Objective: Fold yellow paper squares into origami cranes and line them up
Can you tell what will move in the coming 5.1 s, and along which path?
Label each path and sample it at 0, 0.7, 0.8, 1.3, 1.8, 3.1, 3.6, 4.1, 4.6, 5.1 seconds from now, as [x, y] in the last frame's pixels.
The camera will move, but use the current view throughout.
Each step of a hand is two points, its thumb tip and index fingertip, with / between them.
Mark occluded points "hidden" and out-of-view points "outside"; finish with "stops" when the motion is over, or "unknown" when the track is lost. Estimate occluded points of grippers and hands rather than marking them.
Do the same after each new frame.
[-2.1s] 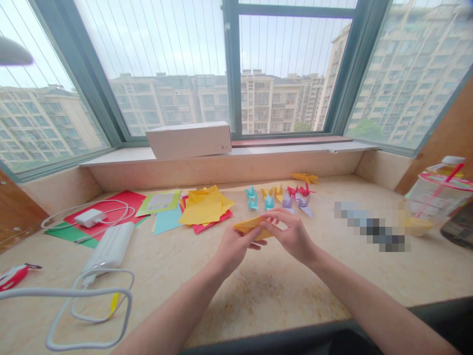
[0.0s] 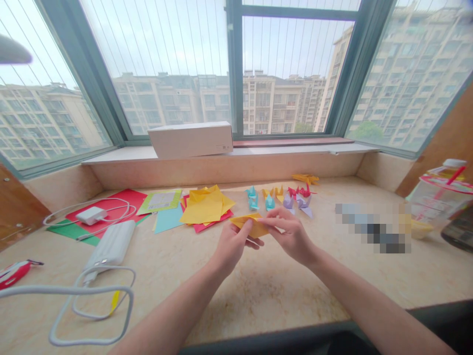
left hand: [258, 220]/[261, 222] [258, 219]/[262, 225] [258, 219]/[262, 226] [258, 221]/[261, 226] [253, 218]/[258, 225] [257, 219]/[262, 224] [255, 218]/[260, 220] [258, 219]/[264, 221] [262, 222]/[264, 221] [268, 225]/[270, 221]
right hand: [268, 225]/[257, 222] [270, 229]/[255, 226] [271, 228]/[255, 225] [272, 227]/[256, 225] [264, 235]/[253, 223] [265, 228]/[260, 229] [265, 230]/[259, 227] [263, 229]/[262, 231] [267, 224]/[271, 221] [269, 220]/[264, 214]

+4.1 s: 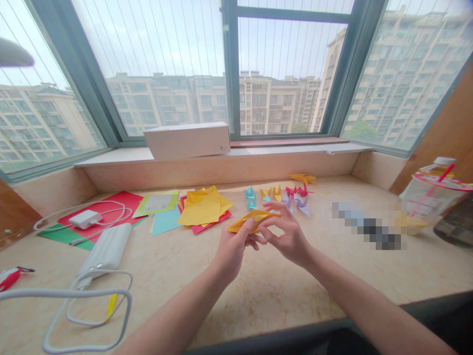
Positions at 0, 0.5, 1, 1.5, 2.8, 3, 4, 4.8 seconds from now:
left hand: [256, 219]/[262, 221] [260, 222]/[263, 221] [266, 225]/[268, 221] [261, 221]/[262, 219] stops
right hand: [262, 229]/[261, 231] [266, 224]/[270, 221] [267, 220]/[262, 214] [263, 223]/[258, 215] [263, 223]/[256, 219] [264, 223]/[256, 217] [263, 223]/[263, 225] [264, 222]/[263, 226]

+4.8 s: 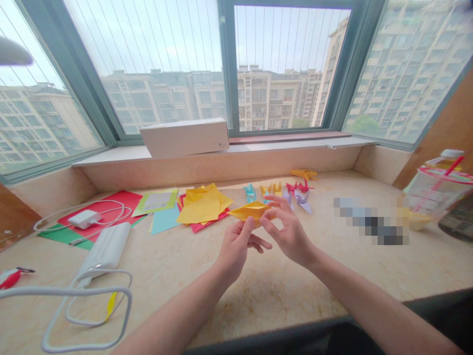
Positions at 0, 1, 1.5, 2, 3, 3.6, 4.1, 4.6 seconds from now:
partly folded yellow origami paper: [251, 211] [252, 215] [253, 216] [251, 216] [251, 220] [256, 223] stops
left hand: [256, 218]/[265, 223] [252, 221]/[266, 226] [249, 222]/[266, 226] [256, 218]/[265, 224] [260, 223]/[263, 234] [260, 223]/[261, 229] [257, 219]/[256, 231] [255, 219]/[252, 219]
right hand: [263, 220]/[263, 224] [264, 220]/[266, 224] [265, 219]/[265, 223] [263, 221]/[266, 222] [266, 219]/[261, 221] [260, 222]/[258, 209] [259, 225]/[256, 226] [258, 224]/[256, 222]

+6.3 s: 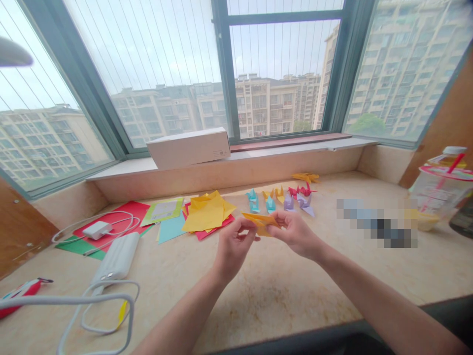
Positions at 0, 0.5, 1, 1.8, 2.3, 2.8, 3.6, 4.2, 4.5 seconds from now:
partly folded yellow origami paper: [261, 223] [259, 222] [265, 214] [254, 217] stops
left hand: [258, 229]/[256, 230] [254, 224]/[242, 215] [259, 226]/[256, 227] [252, 223]/[254, 216] stops
right hand: [265, 229]/[263, 229] [263, 229]/[261, 227] [270, 220]/[268, 219] [266, 229]/[258, 226] [265, 227]/[259, 224] [262, 226]/[259, 225] [260, 227]/[262, 214] [260, 227]/[258, 223] [260, 227]/[266, 221]

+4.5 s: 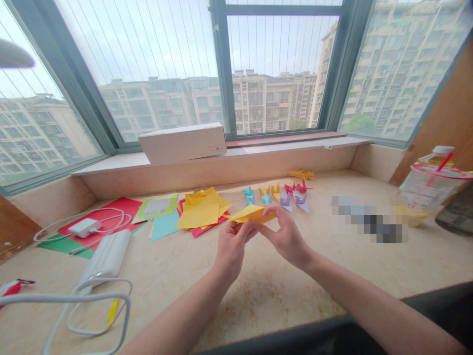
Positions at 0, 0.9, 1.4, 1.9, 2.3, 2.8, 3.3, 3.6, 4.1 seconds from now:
partly folded yellow origami paper: [251, 214] [246, 214] [249, 214] [253, 211] [253, 212] [252, 212] [247, 217] [245, 219] [249, 224]
left hand: [252, 220]/[252, 214] [249, 219]/[249, 210] [252, 220]/[252, 213] [252, 219]/[253, 214] [249, 219]/[254, 216] [245, 217]/[254, 218] [254, 222]/[260, 217] [254, 222]/[259, 218] [265, 229]/[267, 220]
right hand: [257, 223]/[263, 217] [258, 220]/[262, 206] [258, 219]/[264, 205] [261, 217]/[266, 205] [262, 217]/[268, 207] [261, 218]/[267, 207] [255, 224]/[261, 218] stops

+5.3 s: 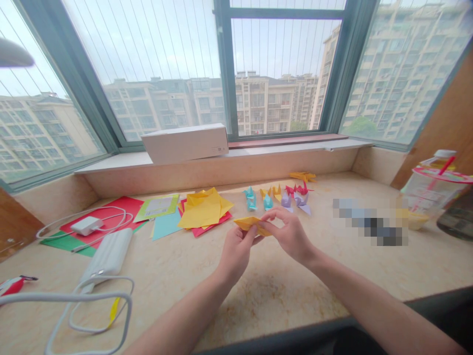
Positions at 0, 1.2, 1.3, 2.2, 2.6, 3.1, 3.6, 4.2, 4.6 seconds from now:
left hand: [261, 226]/[264, 222] [253, 220]/[258, 226] [253, 220]/[258, 225] [251, 219]/[256, 225] [249, 218]/[255, 225] [254, 220]/[258, 225] [253, 220]/[257, 223] [258, 224]/[261, 223] [259, 223]/[255, 227]
right hand: [261, 222]/[261, 223] [259, 232]/[251, 230] [260, 233]/[250, 229] [261, 230]/[253, 224] [261, 234]/[249, 228] [259, 226]/[254, 226] [258, 227]/[258, 223] [258, 225]/[257, 224] [256, 232]/[253, 230]

